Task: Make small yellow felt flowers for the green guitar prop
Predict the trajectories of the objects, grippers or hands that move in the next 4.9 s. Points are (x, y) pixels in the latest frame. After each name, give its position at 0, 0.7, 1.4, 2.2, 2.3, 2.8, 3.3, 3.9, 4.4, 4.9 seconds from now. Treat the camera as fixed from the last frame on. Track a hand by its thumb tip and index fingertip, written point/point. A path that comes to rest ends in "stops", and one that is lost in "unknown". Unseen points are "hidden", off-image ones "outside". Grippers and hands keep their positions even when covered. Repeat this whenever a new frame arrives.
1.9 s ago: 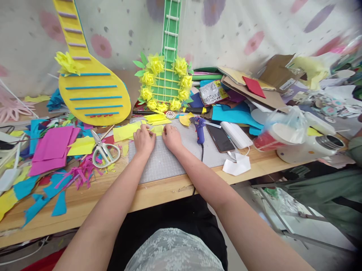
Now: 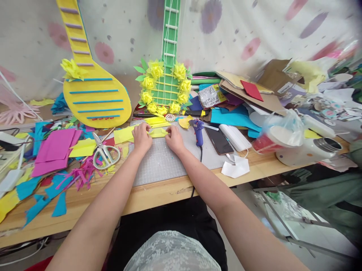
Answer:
yellow paper strip: (158, 133) (164, 134) (160, 125) (160, 131) (159, 132) (161, 135) stops
thin white stick: (159, 128) (173, 126) (172, 125) (161, 127) (160, 128) (160, 132) (161, 130) (161, 131) (162, 131) hidden
left hand: (145, 136)/(151, 128) (161, 131)/(167, 130) (154, 126)/(149, 119) (156, 138)/(152, 126) (153, 140)/(149, 126) (155, 141)/(158, 133) (157, 136)/(157, 131) (157, 136)/(156, 130) (157, 136)/(157, 133) (158, 136)/(160, 137)
right hand: (170, 136)/(166, 132) (175, 131)/(175, 127) (176, 131)/(177, 126) (170, 134)/(165, 134) (170, 134)/(165, 134) (169, 137)/(164, 135) (167, 135)/(167, 131) stops

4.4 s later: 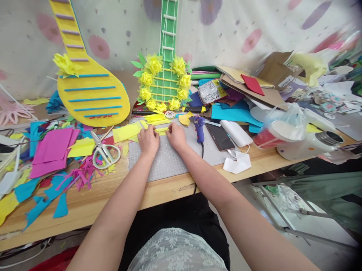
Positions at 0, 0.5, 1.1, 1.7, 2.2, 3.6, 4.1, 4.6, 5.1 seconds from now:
thin white stick: (162, 129) hidden hidden hidden (166, 127) hidden (167, 127) (168, 124) (171, 125)
left hand: (157, 134)/(157, 130) (159, 133)/(161, 135) (159, 133)/(159, 134) (155, 135)/(158, 134) (161, 129)/(160, 127) (163, 134)/(162, 132) (163, 133)/(161, 130) (162, 131)/(164, 128) (169, 135)/(166, 126)
right hand: (169, 131)/(168, 129) (168, 131)/(167, 130) (170, 131)/(168, 129) (172, 131)/(168, 130) (172, 132)/(168, 127) (169, 133)/(167, 129) (170, 130)/(170, 125) stops

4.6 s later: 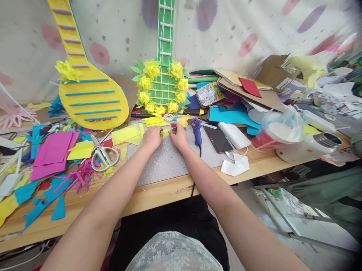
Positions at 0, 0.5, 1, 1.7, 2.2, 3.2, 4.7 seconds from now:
left hand: (160, 134)/(163, 131) (167, 138)/(165, 129) (170, 134)/(168, 129) (166, 130)/(168, 132) (167, 135)/(169, 135) (166, 138)/(166, 139) (170, 132)/(163, 128)

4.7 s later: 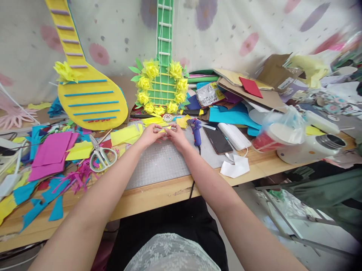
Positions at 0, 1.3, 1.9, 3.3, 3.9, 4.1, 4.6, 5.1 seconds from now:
left hand: (169, 133)/(162, 129) (167, 135)/(166, 137) (166, 137)/(164, 139) (165, 137)/(165, 139) (164, 134)/(163, 138) (163, 134)/(161, 140) (159, 135)/(160, 140) (160, 133)/(160, 137)

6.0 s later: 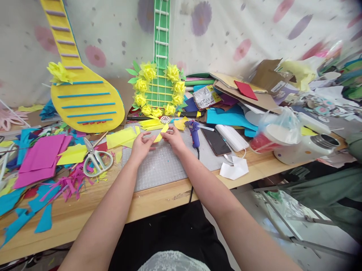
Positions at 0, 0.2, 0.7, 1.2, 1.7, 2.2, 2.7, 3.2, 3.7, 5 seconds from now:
left hand: (157, 137)/(152, 134) (161, 143)/(160, 136) (162, 141)/(161, 136) (159, 140)/(159, 140) (160, 140)/(157, 141) (159, 138)/(157, 140) (160, 138)/(157, 141) (161, 136)/(159, 138) (160, 135)/(157, 135) (156, 136)/(154, 138)

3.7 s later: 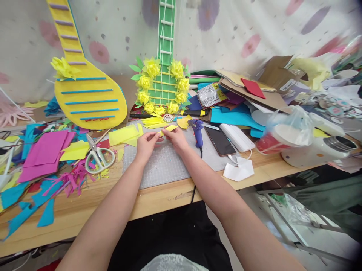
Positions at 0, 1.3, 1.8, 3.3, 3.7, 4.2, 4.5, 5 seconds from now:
yellow paper strip: (167, 129) (165, 131) (161, 131) (155, 122) stops
yellow paper strip: (123, 135) (123, 135) (123, 135) (123, 135) (118, 134) (127, 133) (129, 133) (159, 129)
left hand: (162, 133)/(160, 133) (158, 134)/(156, 136) (154, 132)/(152, 134) (147, 117)/(146, 114) (137, 123)/(143, 118) (127, 138)/(128, 133) (125, 137)/(127, 136) (157, 138)/(158, 139)
right hand: (161, 130)/(165, 128) (156, 132)/(165, 127) (167, 125)/(172, 125) (169, 124)/(170, 123) (169, 126)/(169, 124) (167, 129)/(168, 128) (167, 129)/(168, 128) (166, 141)/(160, 122)

